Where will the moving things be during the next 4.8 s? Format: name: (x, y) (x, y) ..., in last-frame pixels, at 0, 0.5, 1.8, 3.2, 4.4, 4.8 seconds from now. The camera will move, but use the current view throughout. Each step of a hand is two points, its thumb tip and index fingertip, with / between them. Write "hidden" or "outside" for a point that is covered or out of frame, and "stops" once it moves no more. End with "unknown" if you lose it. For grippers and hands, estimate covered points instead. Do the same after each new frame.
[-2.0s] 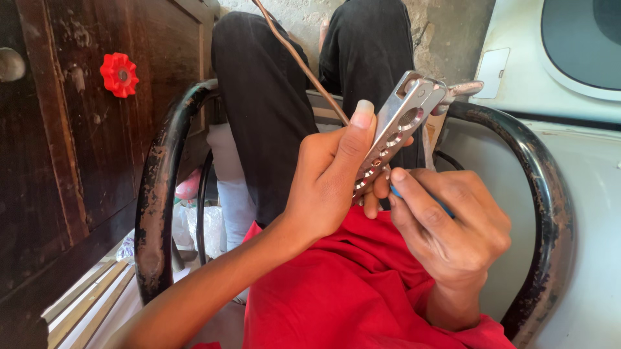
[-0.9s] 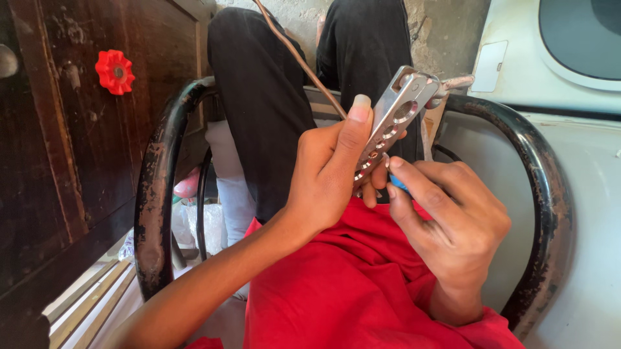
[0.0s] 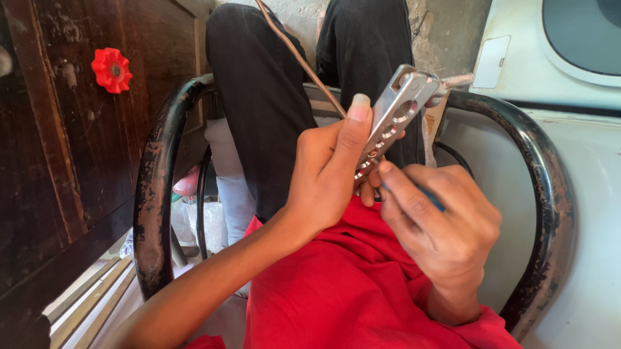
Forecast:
steel flaring bar with holes: (387, 131) (387, 132) (389, 121) (405, 126) stops
thin copper tube: (297, 55) (299, 57) (321, 58) (326, 68) stops
blue deburring tool: (422, 194) (420, 163) (419, 178) (426, 178) (425, 165) (422, 162)
left hand: (354, 110)/(398, 140) (356, 108)/(383, 155) (364, 100)/(402, 125) (384, 110)/(408, 139) (387, 109)/(399, 143) (389, 107)/(397, 144)
right hand: (387, 181)/(387, 163) (375, 162)/(408, 150) (409, 177)/(404, 155) (412, 169)/(423, 157) (415, 161)/(427, 147) (415, 162)/(428, 146)

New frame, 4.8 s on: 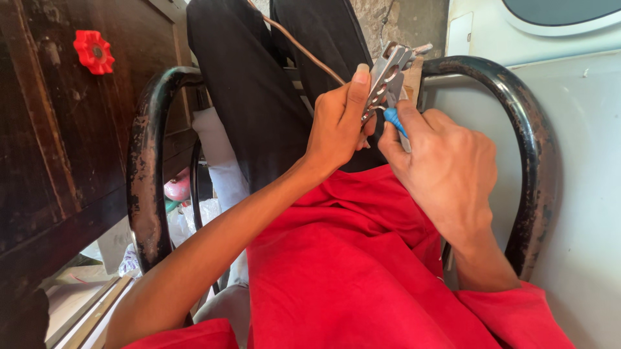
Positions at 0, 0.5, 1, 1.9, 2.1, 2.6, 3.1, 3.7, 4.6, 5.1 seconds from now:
steel flaring bar with holes: (379, 89) (380, 90) (385, 92) (379, 89) (377, 89) (373, 89) (380, 114) (345, 90) hidden hidden
thin copper tube: (299, 46) (299, 47) (299, 51) (294, 49) (294, 51) (296, 48) (300, 21) (266, 3) (262, 74) (212, 64)
blue deburring tool: (398, 124) (386, 134) (407, 127) (403, 129) (398, 133) (397, 161) (422, 198) (413, 157) (292, 83) outside
left hand: (360, 74)/(375, 113) (359, 73)/(372, 114) (364, 77)/(374, 117) (357, 78)/(371, 116) (354, 78)/(367, 116) (351, 73)/(369, 112) (346, 93)/(382, 140) (308, 64)/(355, 108) (363, 114)/(370, 137) (330, 103)/(339, 118)
right hand: (391, 125)/(401, 108) (378, 141)/(393, 125) (393, 125)/(397, 104) (387, 132)/(390, 116) (381, 138)/(384, 123) (382, 156)/(381, 140) (419, 136)/(409, 137) (418, 119)/(401, 112) (193, 178)/(78, 128) unknown

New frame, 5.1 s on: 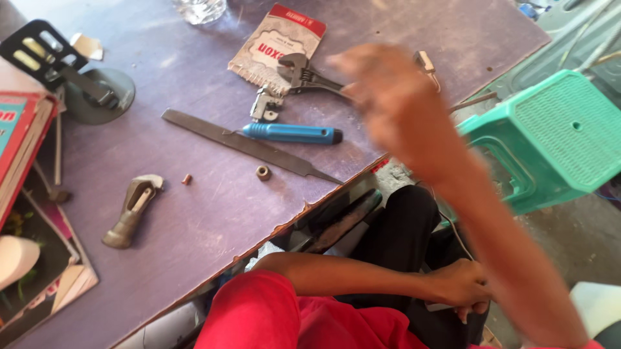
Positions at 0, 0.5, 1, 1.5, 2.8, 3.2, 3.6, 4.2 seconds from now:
steel flaring bar with holes: hidden (483, 268) (487, 277) (487, 274) (495, 282) (497, 286) (495, 288) (501, 290)
thin copper tube: (447, 220) (443, 204) (456, 213) (488, 231) (482, 221) (478, 226) (474, 225) (473, 225)
metal flaring yoke with T-handle: (425, 66) (385, 54) outside outside (537, 302) (525, 294) (520, 297) (523, 301)
left hand: (505, 291)/(488, 302) (500, 252)/(485, 281) (500, 255)/(494, 284) (500, 252)/(501, 280) (497, 243)/(515, 273) (504, 253)/(517, 278) (501, 257)/(516, 283) (510, 258)/(514, 300)
right hand: (353, 94)/(336, 60) (369, 78)/(375, 46) outside outside (540, 319)/(559, 320) (522, 305)/(536, 302) (516, 304)/(532, 306) (525, 311)/(541, 315)

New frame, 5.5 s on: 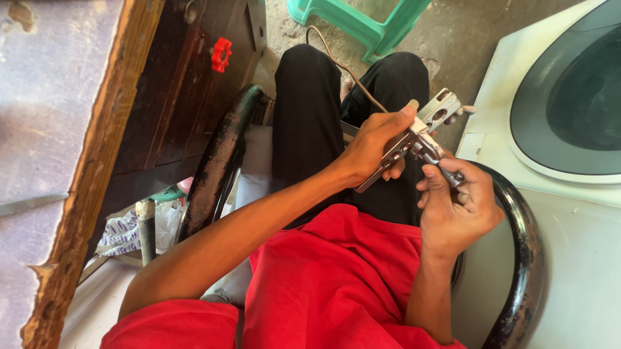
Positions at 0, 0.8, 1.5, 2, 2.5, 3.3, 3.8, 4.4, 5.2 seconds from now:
steel flaring bar with holes: (406, 141) (414, 130) (427, 124) (426, 123) (426, 115) (419, 116) (416, 105) (423, 112) (426, 115)
thin copper tube: (345, 69) (342, 71) (354, 73) (355, 75) (358, 74) (346, 69) (339, 63) (345, 63) (347, 65)
metal flaring yoke with T-handle: (426, 147) (428, 147) (431, 148) (434, 146) (436, 140) (417, 137) (435, 125) (441, 134) (433, 139)
left hand: (406, 105)/(426, 139) (412, 107)/(416, 148) (421, 105)/(424, 146) (419, 99)/(432, 144) (420, 86)/(433, 140) (412, 84)/(421, 136) (404, 77)/(422, 126) (417, 82)/(424, 134) (423, 85)/(433, 130)
right hand: (429, 161)/(447, 163) (442, 164)/(451, 167) (444, 165)/(454, 167) (450, 159)/(458, 166) (437, 176)/(458, 161) (386, 191)/(415, 153) (455, 170)/(506, 124) (545, 145)/outside (488, 168)/(596, 109)

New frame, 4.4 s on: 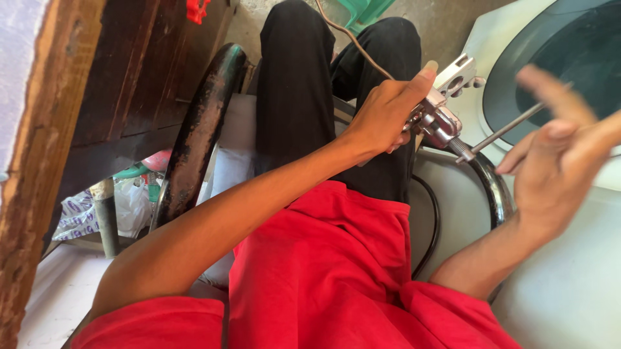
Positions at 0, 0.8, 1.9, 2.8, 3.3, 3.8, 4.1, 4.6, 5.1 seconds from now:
steel flaring bar with holes: (430, 99) (432, 103) (381, 10) (355, 9) (367, 14) (371, 20) (367, 7) stops
thin copper tube: (352, 38) (353, 41) hidden (273, 1) outside outside (271, 4) stops
metal flaring yoke with T-handle: (440, 124) (438, 129) outside outside (389, 5) (384, 4) outside outside outside
left hand: (429, 66)/(427, 123) (436, 70)/(435, 120) outside outside outside/(373, 15) outside/(373, 18) outside/(378, 8) outside/(383, 3) outside/(376, 9)
right hand: (545, 141)/outside (496, 161)/(602, 108) (417, 15)/(468, 11) (388, 110)/(393, 80) (377, 104)/(399, 60) (387, 90)/(407, 14) (358, 68)/outside outside (398, 9)/outside

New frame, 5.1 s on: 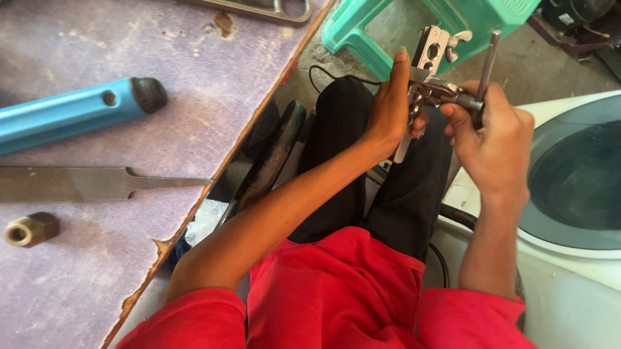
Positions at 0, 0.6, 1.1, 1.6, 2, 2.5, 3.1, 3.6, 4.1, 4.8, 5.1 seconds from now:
steel flaring bar with holes: (418, 92) (413, 90) (413, 94) (417, 103) (416, 98) (421, 105) (426, 108) (425, 107) (424, 111) (432, 111) (431, 112)
thin copper tube: (342, 78) (327, 74) (343, 75) (346, 77) (350, 70) (359, 78) (362, 77) (358, 78) (360, 80) stops
metal flaring yoke with T-handle: (440, 92) (435, 87) (446, 89) (446, 99) (447, 94) (447, 95) (458, 97) (448, 104) (464, 97) (451, 105) (449, 103)
left hand: (399, 53)/(423, 96) (401, 45)/(431, 87) (407, 42)/(434, 88) (411, 49)/(435, 95) (406, 48)/(432, 95) (412, 48)/(450, 95) (416, 56)/(441, 97) (414, 58)/(444, 93) (414, 59)/(449, 99) (428, 61)/(450, 102) (423, 64)/(446, 107)
right hand: (445, 103)/(461, 96) (450, 117)/(457, 75) (474, 114)/(471, 104) (488, 91)/(481, 84) (456, 107)/(489, 47) (500, 105)/(470, 75) (479, 108)/(484, 74) (495, 121)/(483, 94) (527, 122)/(492, 110) (500, 131)/(465, 112) (495, 122)/(466, 105)

